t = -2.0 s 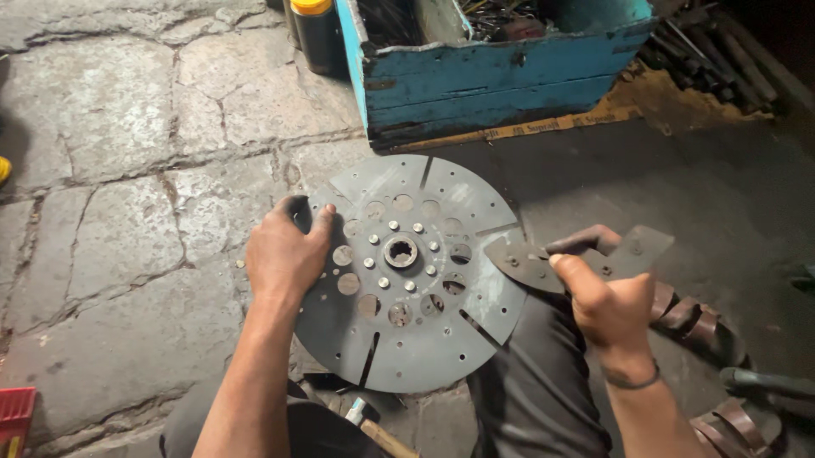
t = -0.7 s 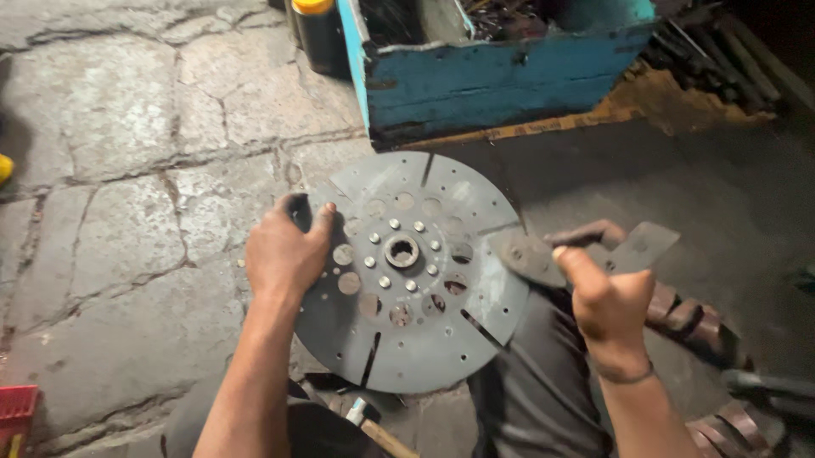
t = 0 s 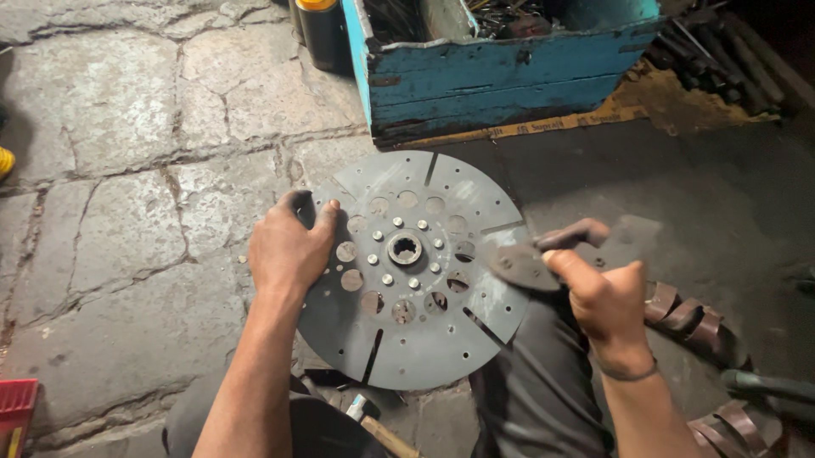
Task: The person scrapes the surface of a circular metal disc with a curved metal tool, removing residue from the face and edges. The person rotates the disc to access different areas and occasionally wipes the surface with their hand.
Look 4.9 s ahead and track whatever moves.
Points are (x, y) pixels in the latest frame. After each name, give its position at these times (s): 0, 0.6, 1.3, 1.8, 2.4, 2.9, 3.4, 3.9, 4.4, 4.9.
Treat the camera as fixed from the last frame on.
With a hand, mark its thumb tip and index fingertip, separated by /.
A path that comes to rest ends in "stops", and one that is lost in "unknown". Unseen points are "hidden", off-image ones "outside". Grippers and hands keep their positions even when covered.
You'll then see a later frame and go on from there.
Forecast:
curved dark metal scraper segment: (579, 262) (578, 261) (582, 266) (581, 274) (580, 277) (580, 282) (577, 278) (586, 264) (594, 251) (595, 248)
right hand: (556, 252)/(548, 246) (565, 255)/(559, 251) (565, 259)/(558, 253) (569, 271)/(562, 264) (558, 281)/(549, 271) (555, 285)/(542, 276) (551, 282)/(542, 274) (575, 263)/(567, 254) (580, 252)/(576, 241) (574, 244)/(569, 239)

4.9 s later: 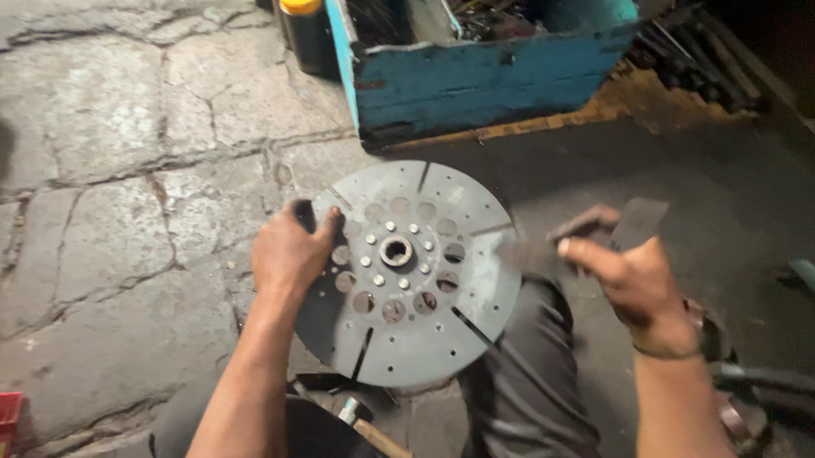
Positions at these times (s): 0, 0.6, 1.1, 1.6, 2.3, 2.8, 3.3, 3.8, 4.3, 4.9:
gray perforated metal clutch disc: (400, 263) (402, 262) (406, 263) (400, 265) (404, 259) (406, 262) (404, 265) (404, 262) (409, 257) (429, 271)
curved dark metal scraper segment: (587, 249) (572, 275) (514, 167) (456, 234) (486, 279) (537, 200) (446, 275) (462, 326) (560, 233) (581, 194)
left hand: (337, 212)/(306, 208) (336, 208)/(302, 200) (335, 205)/(300, 194) (331, 207)/(299, 200) (332, 203)/(297, 196) (334, 206)/(302, 198) (334, 207)/(299, 195) (334, 205)/(298, 196) (329, 200)/(300, 192) (339, 209)/(331, 248)
right hand: (567, 245)/(561, 240) (552, 276)/(546, 268) (545, 149)/(505, 147) (483, 208)/(452, 208) (503, 283)/(482, 272) (554, 197)/(531, 177) (464, 275)/(442, 253) (484, 338)/(452, 307) (534, 237)/(529, 213) (575, 188)/(566, 167)

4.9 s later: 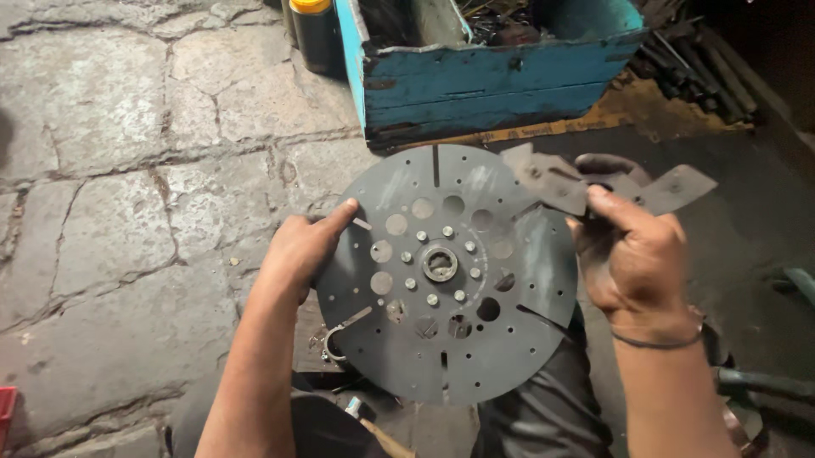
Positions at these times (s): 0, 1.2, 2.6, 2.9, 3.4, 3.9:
gray perforated metal clutch disc: (442, 271) (431, 278) stops
curved dark metal scraper segment: (605, 195) (636, 234) (646, 243) (644, 246) (634, 285) (635, 268)
left hand: (351, 206)/(342, 246) (350, 207)/(320, 235) stops
right hand: (599, 189)/(589, 168) (668, 205)/(652, 192) (746, 201)/(670, 224) (745, 205)/(667, 228) (729, 218)/(667, 251) (723, 203)/(665, 239)

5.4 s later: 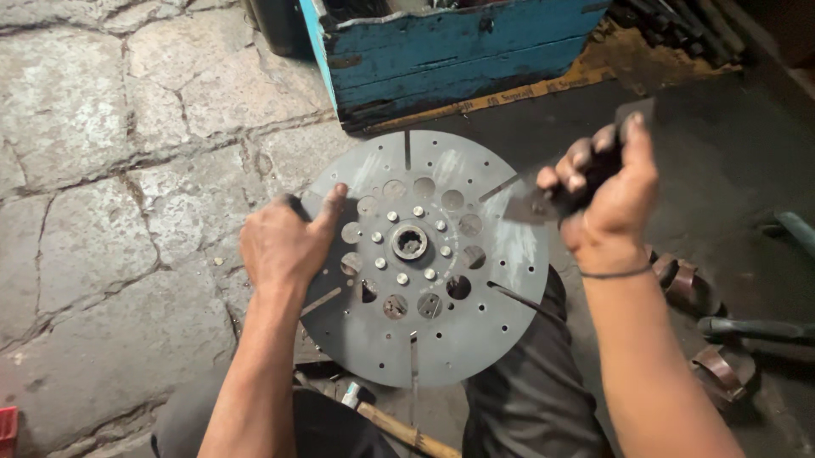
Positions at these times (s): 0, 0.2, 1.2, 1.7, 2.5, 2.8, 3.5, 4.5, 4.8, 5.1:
curved dark metal scraper segment: (587, 179) (591, 193) (606, 235) (606, 220) (623, 250) (623, 184) (630, 251) (607, 255) (586, 197) (595, 243)
left hand: (344, 193)/(297, 223) (352, 198)/(297, 222) (367, 204)/(303, 186) (371, 208)/(305, 217) (369, 210)/(310, 215) (369, 207)/(305, 218) (365, 206)/(300, 226) stops
right hand: (643, 117)/(606, 151) (643, 136)/(612, 169) (631, 173)/(616, 206) (642, 159)/(624, 194) (663, 200)/(646, 230) (663, 140)/(645, 169) (674, 206)/(656, 233) (646, 201)/(632, 232) (634, 152)/(618, 182) (629, 186)/(616, 216)

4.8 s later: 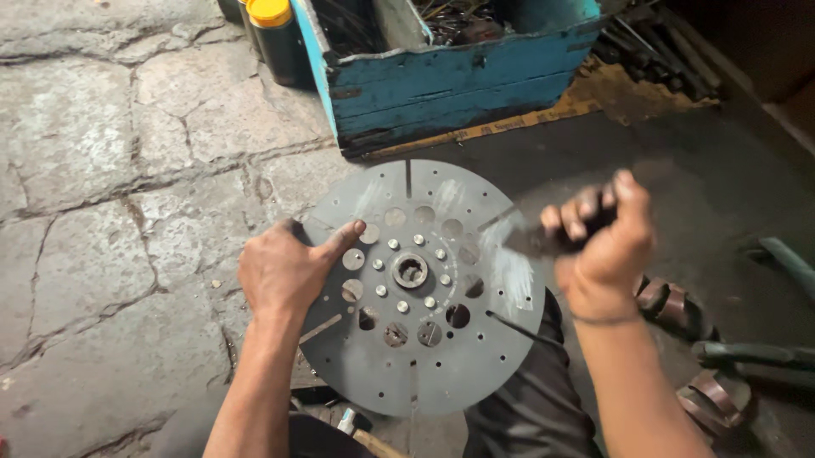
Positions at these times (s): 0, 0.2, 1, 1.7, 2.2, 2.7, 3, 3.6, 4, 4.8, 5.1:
gray perforated metal clutch disc: (413, 281) (415, 283) (417, 279) (419, 283) (418, 283) (416, 280) (417, 281) (418, 279) (417, 280) (442, 283) (456, 284)
curved dark metal scraper segment: (582, 225) (592, 270) (584, 215) (603, 279) (592, 286) (583, 255) (620, 214) (552, 256) (547, 210) (477, 200) (460, 189)
left hand: (362, 231)/(299, 251) (364, 232)/(301, 251) (364, 229)/(300, 251) (367, 232)/(302, 254) (367, 232)/(301, 253) (365, 228)/(303, 252) (363, 230)/(301, 253) (362, 228)/(306, 253) (357, 223)/(304, 251) (323, 211)/(326, 230) (327, 208)/(339, 240)
right hand: (627, 183)/(612, 211) (623, 215)/(611, 243) (619, 169)/(604, 198) (638, 224)/(622, 255) (623, 234)/(609, 262) (518, 288)/(572, 251) (530, 243)/(598, 211) (517, 277)/(559, 248) (517, 206)/(520, 199) (497, 197)/(502, 185) (481, 181)/(478, 173)

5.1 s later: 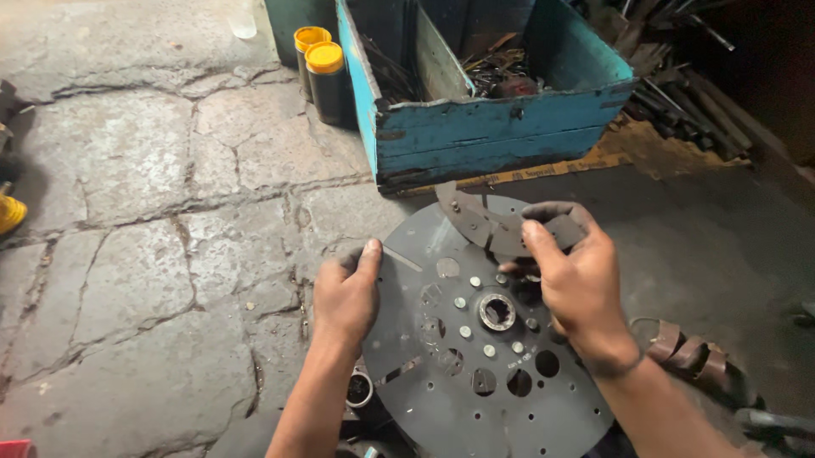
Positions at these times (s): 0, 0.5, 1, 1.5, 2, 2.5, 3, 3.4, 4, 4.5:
gray perforated metal clutch disc: (492, 323) (509, 334) (526, 342) (526, 345) (530, 344) (528, 336) (526, 340) (523, 342) (507, 336) (460, 326)
curved dark metal scraper segment: (503, 233) (505, 239) (485, 233) (516, 226) (493, 208) (519, 199) (531, 269) (550, 235) (668, 238) (646, 299)
left hand: (374, 242)/(380, 272) (394, 246)/(406, 259) (409, 259)/(411, 275) (409, 266)/(408, 287) (406, 259)/(401, 279) (404, 258)/(408, 278) (406, 257)/(406, 282) (402, 259)/(402, 283) (402, 258)/(393, 280) (392, 264)/(347, 281)
right hand: (524, 227)/(520, 219) (539, 234)/(527, 224) (508, 259)/(503, 226) (562, 231)/(527, 221) (503, 268)/(528, 221) (506, 262)/(501, 238) (494, 236)/(503, 227) (496, 237)/(496, 232) (634, 246)/(634, 236) (616, 305)/(646, 277)

